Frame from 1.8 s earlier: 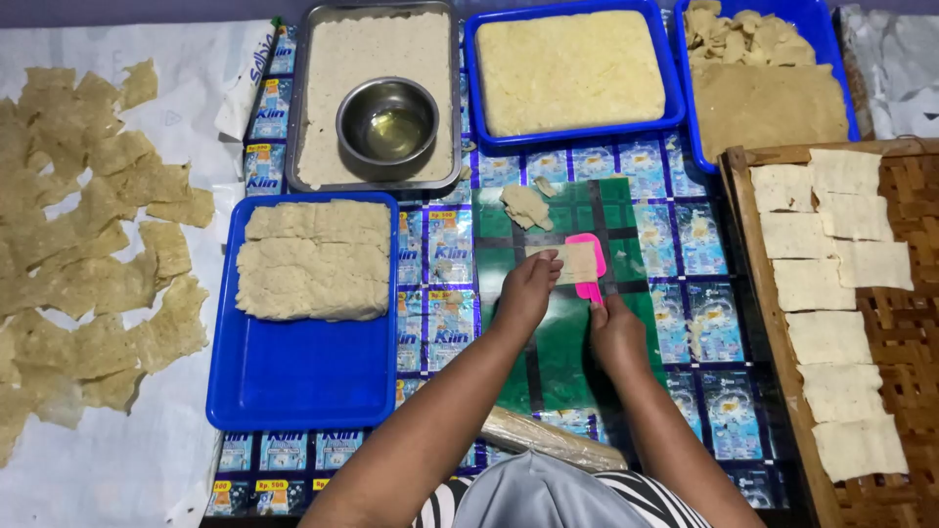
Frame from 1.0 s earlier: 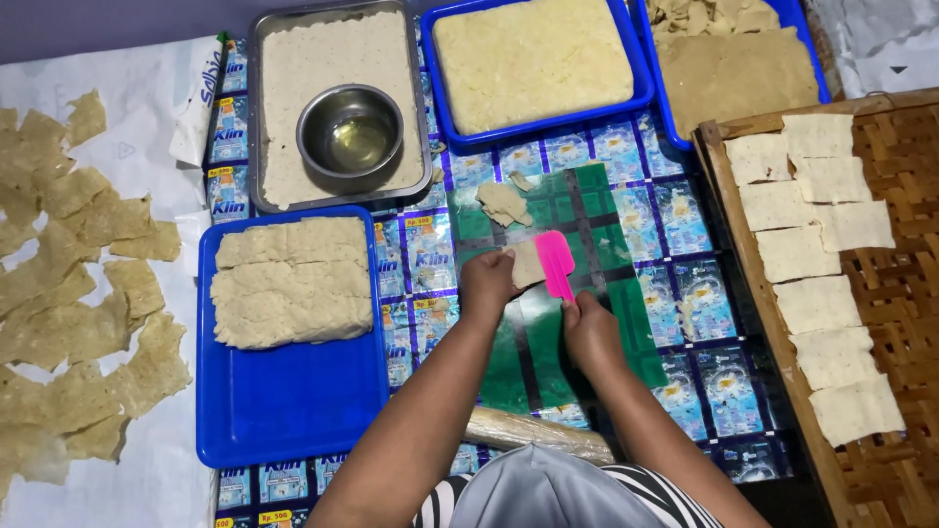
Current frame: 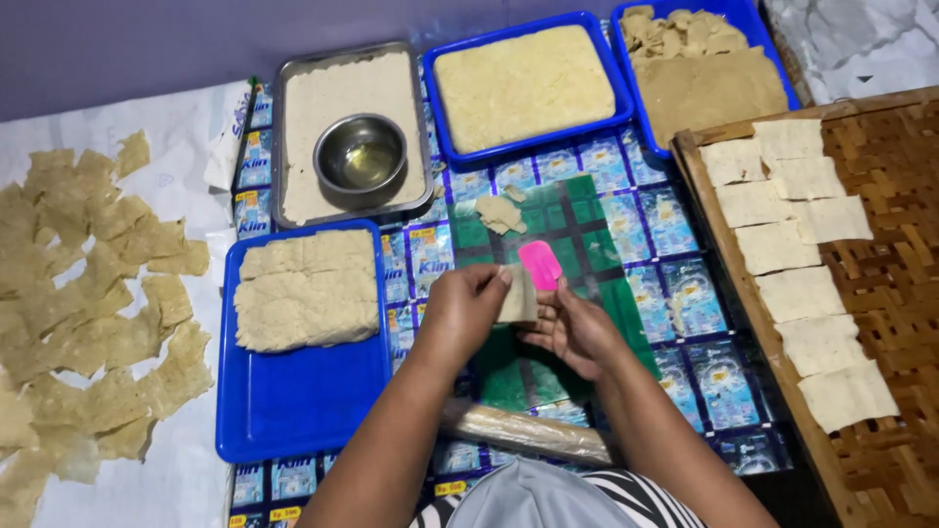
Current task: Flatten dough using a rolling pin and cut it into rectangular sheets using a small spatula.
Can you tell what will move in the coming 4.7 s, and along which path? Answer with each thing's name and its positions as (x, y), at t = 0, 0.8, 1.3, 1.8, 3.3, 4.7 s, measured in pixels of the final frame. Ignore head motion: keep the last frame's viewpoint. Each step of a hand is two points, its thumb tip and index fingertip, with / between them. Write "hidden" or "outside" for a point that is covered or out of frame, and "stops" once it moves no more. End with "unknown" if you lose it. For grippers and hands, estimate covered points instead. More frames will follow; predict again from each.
pink spatula: (549, 280) (549, 280) (549, 280) (549, 280) (550, 285) (507, 214)
plastic-wrapped wooden rolling pin: (525, 433) (525, 433) hidden hidden (511, 431) (533, 382)
thin rectangular dough sheet: (514, 293) (817, 253) (829, 247) (846, 243) hidden hidden
left hand: (510, 274)/(512, 273) (782, 262)/(768, 249) (792, 250)/(780, 247) (791, 255)/(805, 238) (500, 446)/(483, 403) (503, 387)/(486, 362)
right hand: (559, 283)/(524, 297) (892, 238)/(857, 243) (892, 221)/(861, 232) (899, 218)/(867, 230) (573, 309)/(573, 295) (531, 216)/(505, 212)

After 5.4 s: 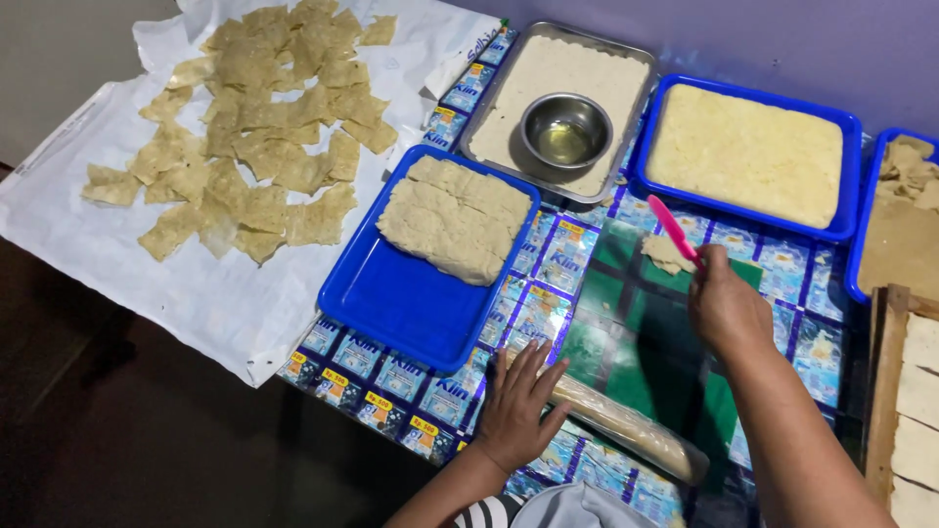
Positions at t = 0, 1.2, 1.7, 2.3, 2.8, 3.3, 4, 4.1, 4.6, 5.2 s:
pink spatula: (682, 242) (437, 204) (445, 207) (492, 230) (514, 233) (473, 207) (433, 198) (433, 203) (451, 231) (476, 333)
plastic-wrapped wooden rolling pin: (605, 415) (543, 370) stops
left hand: (570, 403)/(569, 360) (493, 393)/(489, 312) (500, 368)/(494, 320) (499, 359)/(487, 321) (498, 359)/(480, 335) (499, 351)/(488, 309) (495, 354)/(488, 308) (495, 354)/(488, 308) (497, 356)/(490, 310) (429, 327)/(426, 341)
right hand: (694, 276)/(703, 260) (459, 212)/(458, 202) (473, 218)/(472, 214) (522, 243)/(522, 239) (538, 259)/(545, 251) (493, 205)/(482, 209) (466, 196)/(470, 215) (465, 197)/(468, 216) (472, 239)/(477, 237) (492, 333)/(483, 331)

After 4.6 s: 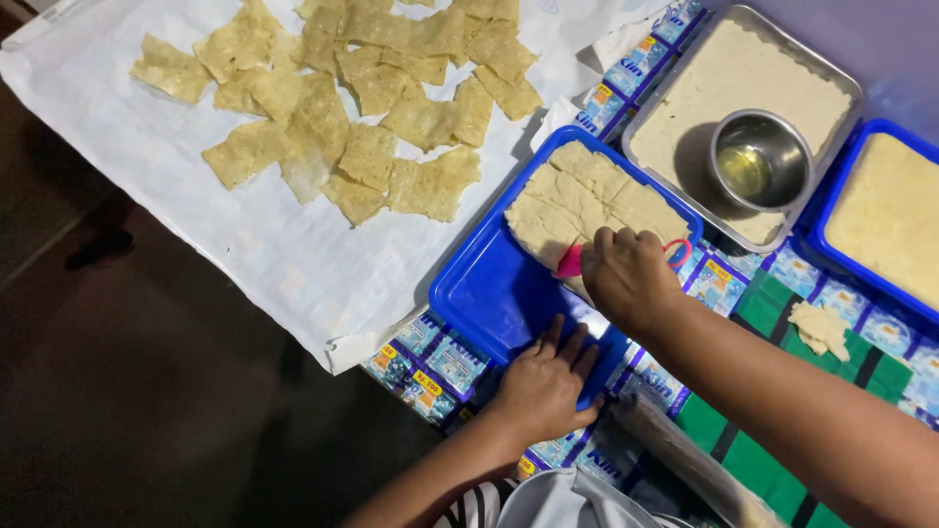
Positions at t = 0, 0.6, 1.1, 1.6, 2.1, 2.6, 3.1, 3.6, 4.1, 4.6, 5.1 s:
pink spatula: (594, 260) (590, 383) (583, 332) (613, 260) (613, 317) (560, 325) (572, 338) (838, 411) (849, 372) (898, 398) (873, 469)
plastic-wrapped wooden rolling pin: (694, 463) (694, 463) (694, 463) (694, 463) (694, 463) (694, 463) (694, 463) (694, 463) (746, 523) (724, 511) (808, 478)
thick piece of dough: hidden (615, 285) (619, 278) (562, 242) (539, 304) (510, 309) (533, 313) (826, 377) (841, 361) stops
left hand: (598, 405)/(595, 347) (549, 370)/(539, 381) (550, 378)/(538, 386) (554, 384)/(545, 389) (500, 341)/(491, 319) (500, 332)/(484, 307) (501, 358)/(478, 315) (634, 472)/(644, 448) (687, 497)/(693, 453) (658, 488)/(689, 450) (769, 486)/(787, 439)
right hand: (599, 265)/(603, 263) (591, 372)/(581, 368) (589, 328)/(590, 338) (622, 282)/(622, 286) (642, 336)/(639, 329) (568, 325)/(555, 325) (581, 330)/(575, 347) (855, 411)/(857, 438) (887, 384)/(876, 387) outside/(925, 415) (865, 496)/(861, 504)

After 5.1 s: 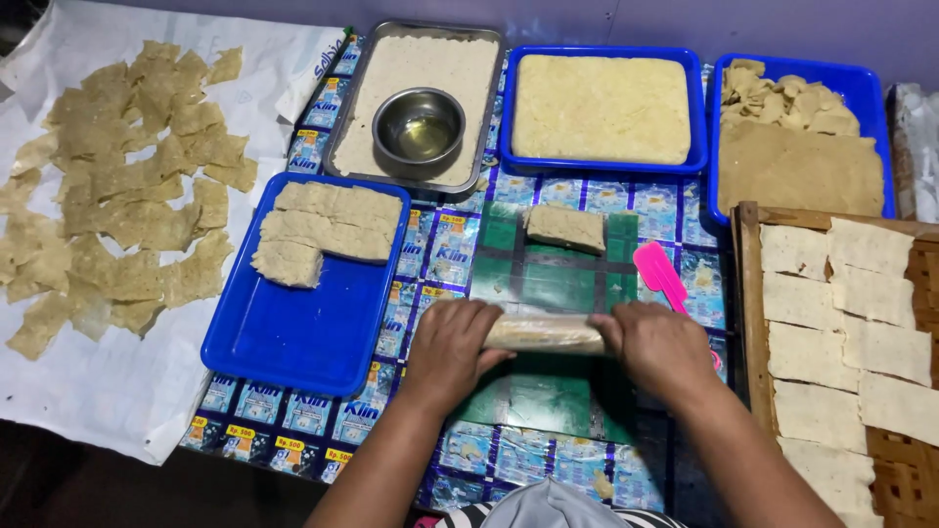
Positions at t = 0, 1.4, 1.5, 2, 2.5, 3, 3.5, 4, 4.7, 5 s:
plastic-wrapped wooden rolling pin: (543, 333) (562, 168) (561, 181) (563, 169) (562, 202) (557, 217) (554, 237) (555, 230) (564, 292) (569, 236)
left hand: (511, 356)/(501, 311) (511, 220)/(507, 224) (511, 221)/(504, 222) (507, 224)/(513, 194) (510, 226)/(505, 197) (504, 239)/(496, 212) (500, 238)/(503, 203) (507, 212)/(504, 184) (494, 320)/(496, 288) (507, 261)/(497, 232)
right hand: (597, 321)/(621, 330) (616, 233)/(624, 243) (614, 237)/(623, 245) (616, 235)/(624, 199) (604, 238)/(619, 208) (603, 248)/(611, 219) (602, 235)/(616, 211) (608, 217)/(630, 189) (584, 337)/(610, 305) (604, 284)/(628, 252)

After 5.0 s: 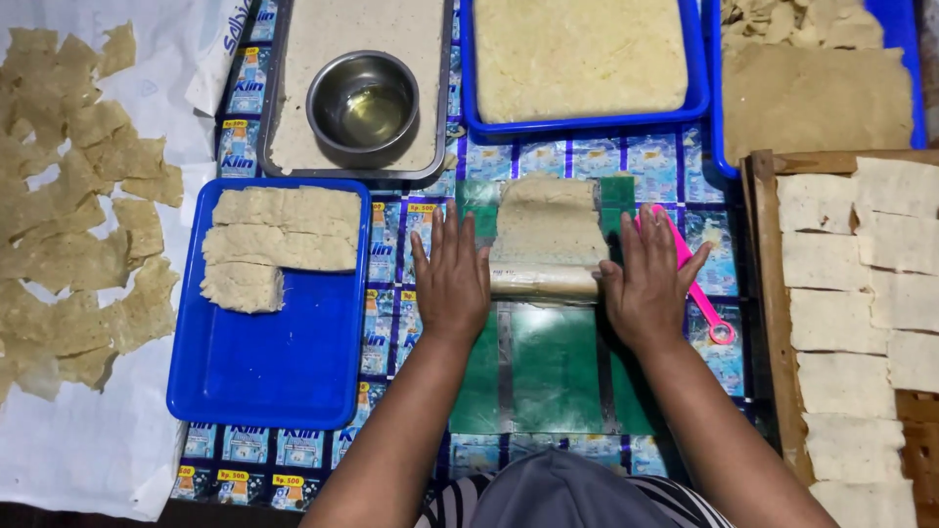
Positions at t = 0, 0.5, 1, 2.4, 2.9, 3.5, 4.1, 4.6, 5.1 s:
pink spatula: (688, 274) (688, 274) (688, 274) (688, 274) (688, 274) (682, 235) (660, 226) (640, 227) (629, 226)
plastic-wrapped wooden rolling pin: (543, 280) (537, 221) (534, 231) (545, 260) (552, 264) (533, 366) stops
left hand: (487, 247)/(471, 213) (487, 153)/(472, 113) (484, 181)/(472, 146) (489, 222)/(482, 188) (519, 244)/(496, 200) (481, 371)/(488, 336) (483, 381)/(480, 343) (485, 381)/(481, 343) (492, 374)/(482, 338)
right hand: (600, 261)/(625, 216) (582, 165)/(611, 121) (575, 200)/(606, 160) (591, 206)/(601, 174) (596, 224)/(607, 187) (677, 266)/(696, 234) (666, 232)/(670, 223) (646, 230)/(642, 223) (637, 225)/(628, 226)

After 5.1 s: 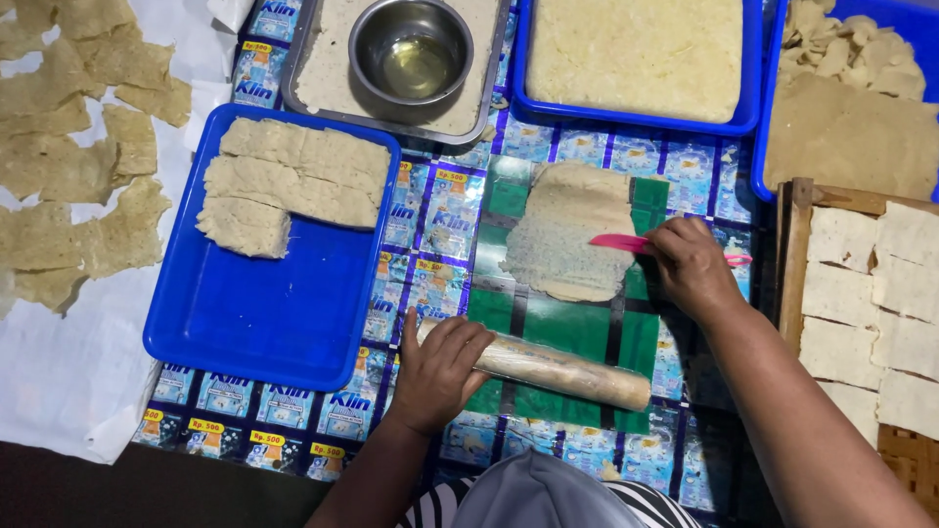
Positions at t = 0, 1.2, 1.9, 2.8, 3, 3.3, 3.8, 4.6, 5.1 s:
pink spatula: (648, 246) (580, 240) (655, 300) (628, 313) (627, 309) (627, 309) (558, 305) (540, 289) (577, 296)
plastic-wrapped wooden rolling pin: (537, 365) (532, 367) (523, 380) (528, 386) (527, 386) (525, 390) (505, 407) (490, 394) (504, 404)
left hand: (493, 369)/(493, 333) (493, 364)/(488, 337) (506, 396)/(487, 343) (513, 396)/(491, 348) (512, 396)/(490, 349) (512, 396)/(489, 351) (498, 383)/(478, 362) (491, 381)/(474, 361) (492, 377)/(476, 363)
right hand: (654, 246)/(646, 246) (579, 242)/(576, 236) (666, 291)/(673, 300) (630, 303)/(641, 310) (628, 297)/(640, 302) (626, 295)/(638, 300) (560, 294)/(573, 299) (540, 281)/(553, 284) (571, 300)/(583, 304)

